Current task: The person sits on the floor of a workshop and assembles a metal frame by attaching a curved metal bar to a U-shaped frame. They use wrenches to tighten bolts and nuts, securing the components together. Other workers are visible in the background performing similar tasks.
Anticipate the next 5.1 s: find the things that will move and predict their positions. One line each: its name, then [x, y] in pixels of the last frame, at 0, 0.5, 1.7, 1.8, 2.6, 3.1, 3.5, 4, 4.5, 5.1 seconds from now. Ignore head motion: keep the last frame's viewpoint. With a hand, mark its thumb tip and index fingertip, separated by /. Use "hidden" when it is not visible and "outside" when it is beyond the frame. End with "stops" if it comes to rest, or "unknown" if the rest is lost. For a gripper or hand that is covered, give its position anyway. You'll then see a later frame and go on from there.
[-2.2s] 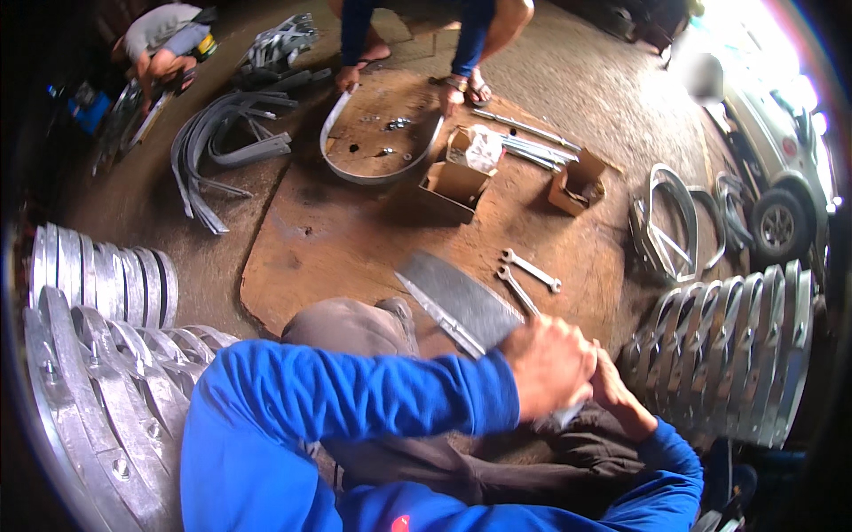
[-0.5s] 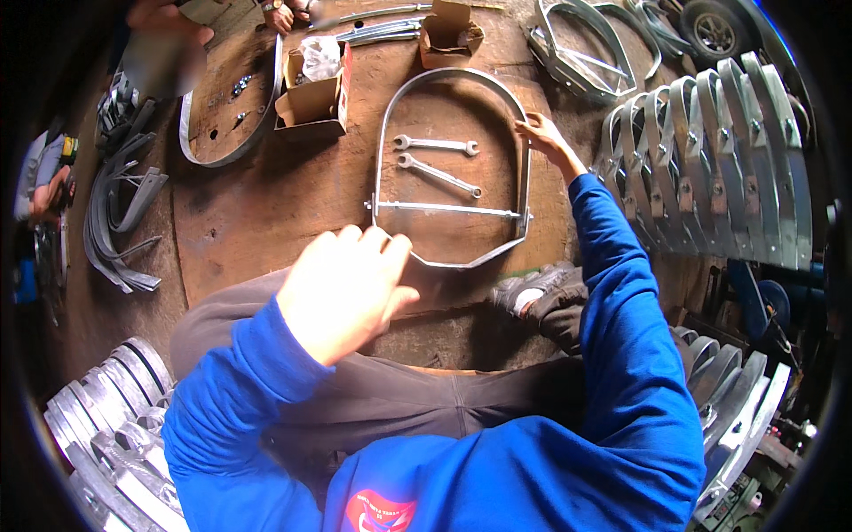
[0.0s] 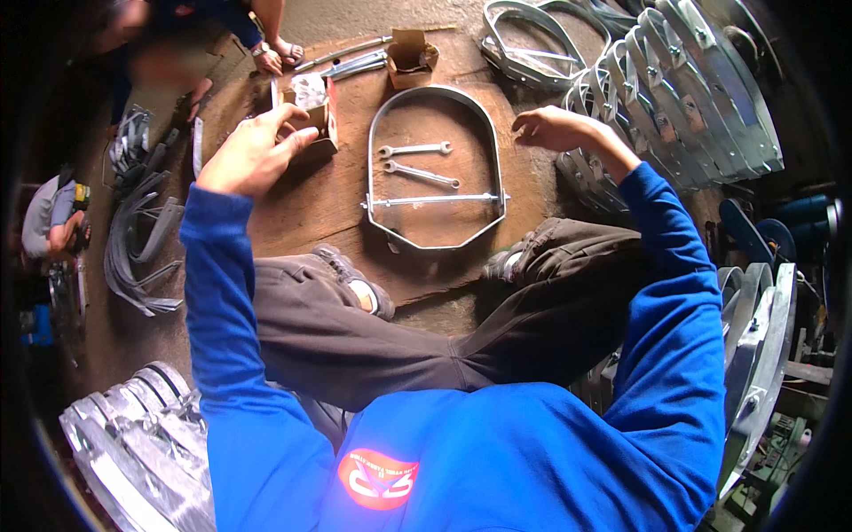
left hand: [311, 132]/[304, 120] [222, 129]/[229, 128] [348, 217]/[349, 210] [343, 205]/[342, 203] [349, 213]/[347, 210] [359, 205]/[349, 195] [378, 213]/[378, 199] stops
right hand: [520, 142]/[515, 130] [616, 158]/[606, 155] [505, 211]/[501, 212] [505, 210]/[502, 211] [503, 208]/[501, 218] [509, 195]/[513, 194] [480, 208]/[486, 199] stops

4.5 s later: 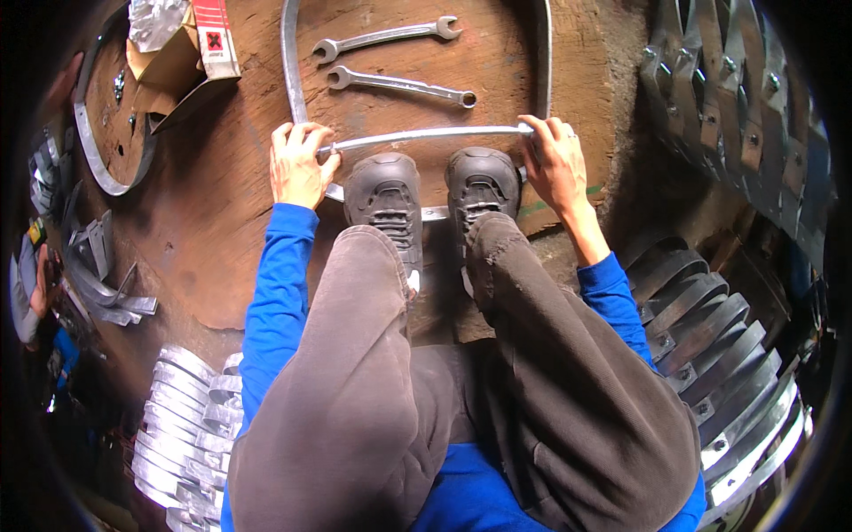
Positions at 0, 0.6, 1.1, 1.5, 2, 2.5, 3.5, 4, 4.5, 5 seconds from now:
U-shaped metal frame with cross rod: [419, 80] [419, 83] [419, 83] [417, 79] [418, 62] [418, 62] [420, 74] [416, 82] stops
left hand: [335, 155]/[329, 138] [335, 158]/[331, 134] [333, 154]/[332, 127] [348, 154]/[335, 141] [353, 156]/[336, 130] [355, 158]/[335, 126] [352, 160]/[336, 137] [346, 159]/[333, 138] [328, 156]/[326, 132] [283, 150]/[297, 164]
right hand: [524, 143]/[525, 119] [522, 146]/[517, 122] [520, 140]/[518, 118] [524, 140]/[518, 117] [530, 144]/[525, 125] [532, 139]/[529, 113] [527, 147]/[531, 122] [522, 147]/[528, 113] [523, 146]/[530, 119] [344, 156]/[353, 128]

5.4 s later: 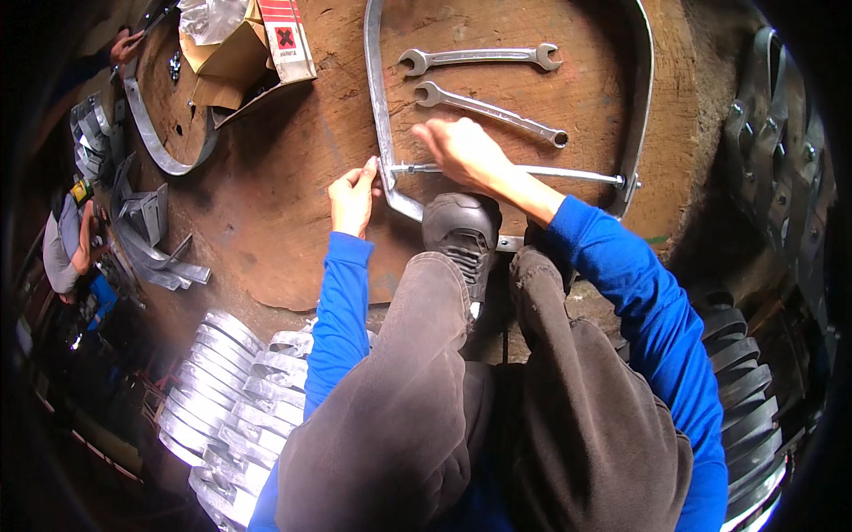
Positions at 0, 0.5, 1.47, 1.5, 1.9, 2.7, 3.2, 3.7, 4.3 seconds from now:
right hand: [416, 139]/[435, 140] [409, 168]/[433, 155] [405, 162]/[426, 156] [404, 165]/[425, 158] [400, 172]/[421, 159] [398, 164]/[420, 156] [395, 173]/[421, 160] [401, 155]/[413, 133] [396, 173]/[398, 153]

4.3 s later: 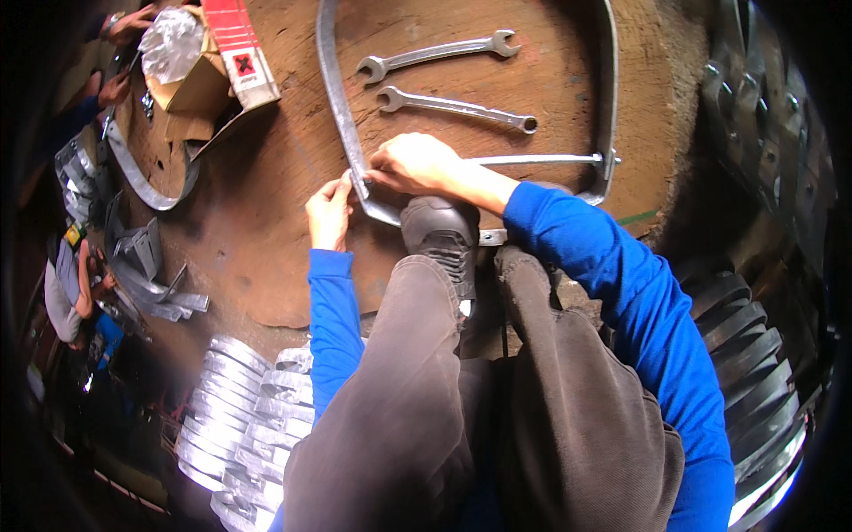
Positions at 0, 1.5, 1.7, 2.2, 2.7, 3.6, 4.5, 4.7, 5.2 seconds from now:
U-shaped metal frame with cross rod: [471, 106] [472, 86] [473, 73] [468, 67] [470, 68] [466, 68] [469, 71] [471, 72] [477, 70]
left hand: [346, 175]/[354, 180] [372, 176]/[362, 163] [377, 167]/[368, 157] [371, 160]/[366, 152] [367, 160]/[365, 147] [363, 161]/[366, 148] [362, 162]/[364, 149] [369, 165]/[361, 147] [374, 166]/[370, 146]
right hand: [370, 181]/[372, 161] [588, 181]/[590, 147] [600, 157]/[588, 134] [590, 149]/[582, 131] [581, 154]/[577, 139] [585, 137]/[579, 129] [579, 135]/[575, 128] [569, 129]/[570, 124] [588, 150]/[584, 129]

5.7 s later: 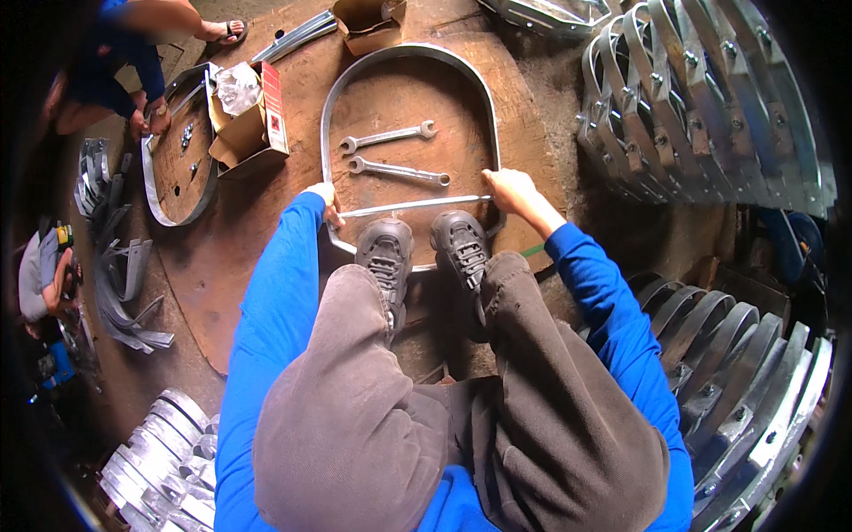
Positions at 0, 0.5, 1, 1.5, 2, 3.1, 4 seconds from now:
double open-ended wrench: [387, 136] [387, 136] [387, 136] [389, 140] [401, 99] [490, 153] [498, 245]
combination wrench with ring end: [399, 172] [399, 172] [399, 172] [409, 177] [492, 155] [501, 237] [528, 190]
left hand: [339, 225]/[333, 213] [337, 225]/[335, 213] [343, 186]/[333, 174] [398, 145]/[390, 132] [404, 99]/[399, 87] [495, 141]/[496, 144] [496, 262]/[503, 257]
right hand: [495, 187]/[488, 181] [487, 181]/[486, 177] [455, 141]/[454, 131] [399, 169]/[402, 167] [507, 183]/[511, 172] [501, 260]/[509, 237] [517, 195]/[511, 191]

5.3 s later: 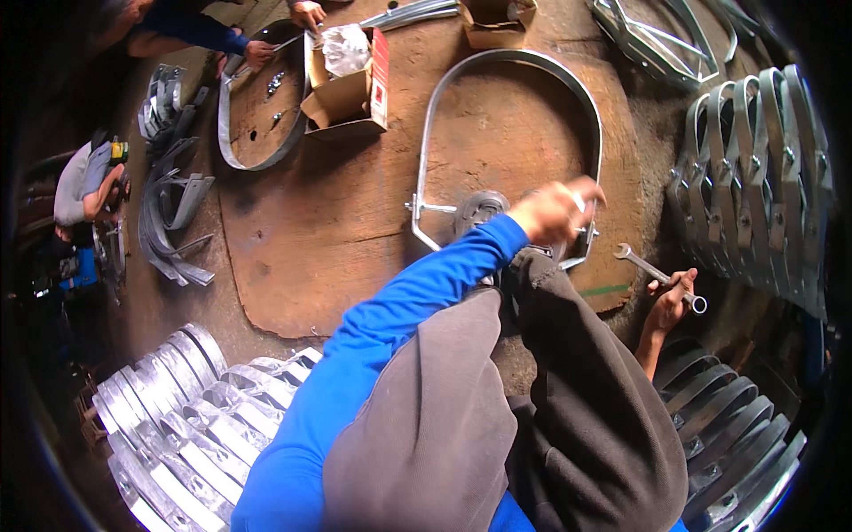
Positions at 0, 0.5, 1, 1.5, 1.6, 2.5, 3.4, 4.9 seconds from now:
double open-ended wrench: [572, 219] [388, 171] [410, 160] [394, 195] [399, 231] [385, 180] [406, 163] [396, 211]
combination wrench with ring end: [660, 277] [476, 188] [432, 228] [434, 203] [434, 179] [434, 222] [439, 204] [428, 200]
left hand: [590, 213]/[601, 207] [391, 129]/[406, 148] [422, 123]/[423, 145] [403, 187]/[406, 175] [411, 219]/[410, 214] [397, 156]/[390, 178] [422, 133]/[411, 155] [413, 199]/[414, 197]
right hand: [692, 272]/[672, 279] [464, 203]/[480, 199] [425, 254]/[435, 246] [409, 202]/[419, 205] [410, 169]/[430, 189] [416, 220]/[429, 223] [427, 210]/[429, 206] [419, 209]/[422, 201]

